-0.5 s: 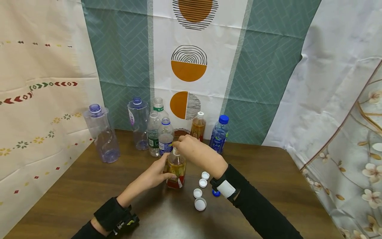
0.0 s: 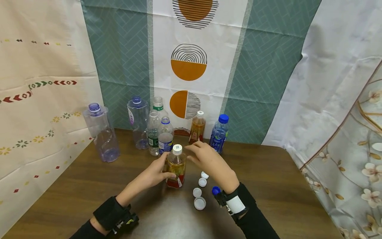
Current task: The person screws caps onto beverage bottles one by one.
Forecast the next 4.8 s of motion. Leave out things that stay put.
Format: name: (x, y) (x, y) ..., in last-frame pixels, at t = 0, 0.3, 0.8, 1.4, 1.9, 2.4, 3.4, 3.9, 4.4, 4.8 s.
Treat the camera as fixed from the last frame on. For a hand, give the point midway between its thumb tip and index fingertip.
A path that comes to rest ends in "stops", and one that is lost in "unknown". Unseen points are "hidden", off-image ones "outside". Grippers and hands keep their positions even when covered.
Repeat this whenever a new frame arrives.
amber tea bottle with white cap: (175, 169) (175, 168) (176, 169) (176, 168) (177, 167) (192, 151) (203, 138) stops
left hand: (173, 164) (173, 164) (173, 165) (173, 165) (174, 162) (190, 148) (199, 136) (201, 137) (197, 143) (189, 152)
right hand: (185, 154) (200, 164) (219, 171) (227, 178) (227, 182) stops

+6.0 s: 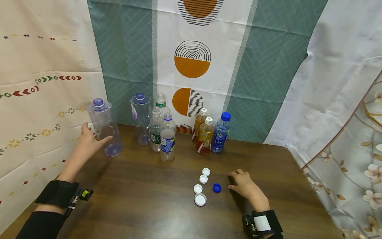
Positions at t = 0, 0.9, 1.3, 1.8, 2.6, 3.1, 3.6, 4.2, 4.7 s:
large clear purple-tinted bottle: (106, 128) (109, 128) (114, 127) (130, 133) (170, 151) (180, 158) stops
left hand: (96, 129) (108, 128) (113, 128) (129, 136) (169, 153) (179, 160) stops
right hand: (228, 181) (228, 182) (227, 181) (227, 181) (228, 182) (227, 181) (227, 182) (227, 182) (214, 177)

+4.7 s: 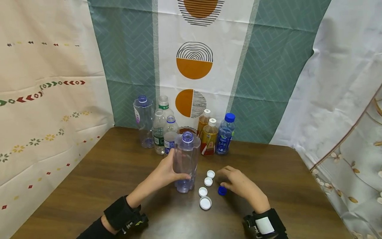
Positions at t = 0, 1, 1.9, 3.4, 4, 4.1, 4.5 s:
white cap with red print: (208, 181) (210, 183) (210, 184) (207, 156) (207, 148) (206, 147) (196, 136)
right hand: (219, 179) (206, 187) (206, 189) (205, 156) (206, 151) (205, 151) (194, 141)

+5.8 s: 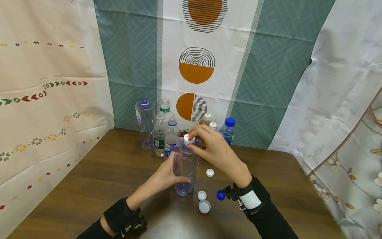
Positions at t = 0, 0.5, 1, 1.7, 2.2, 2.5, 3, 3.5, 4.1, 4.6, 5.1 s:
right hand: (187, 143) (188, 141) (185, 143) (181, 142) (185, 139) (184, 140) (184, 139) (184, 140) (184, 141) (184, 142) (197, 143)

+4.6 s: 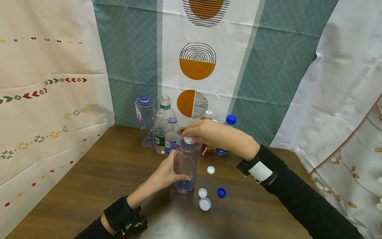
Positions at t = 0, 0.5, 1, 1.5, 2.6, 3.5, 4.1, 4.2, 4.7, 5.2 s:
large clear purple-tinted bottle: (187, 165) (188, 165) (188, 165) (188, 165) (196, 136) (192, 121) stops
white cap with red print: (189, 139) (191, 138) (191, 138) (191, 138) (197, 111) (196, 101) stops
left hand: (185, 165) (186, 166) (186, 166) (186, 166) (193, 137) (189, 121) (190, 123) (190, 123) (188, 135) (190, 153)
right hand: (184, 140) (198, 142) (223, 170) (228, 183) (231, 182) (232, 183) (231, 184) stops

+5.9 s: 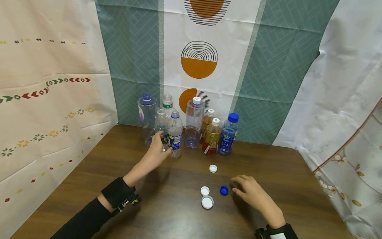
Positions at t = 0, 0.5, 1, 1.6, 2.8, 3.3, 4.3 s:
small clear water bottle with blue label: (175, 135) (175, 135) (179, 135) (179, 136) (191, 165) stops
left hand: (165, 140) (173, 124) (178, 124) (178, 126) (191, 153) stops
right hand: (231, 185) (231, 185) (231, 185) (231, 186) (228, 187) (228, 188) (219, 192)

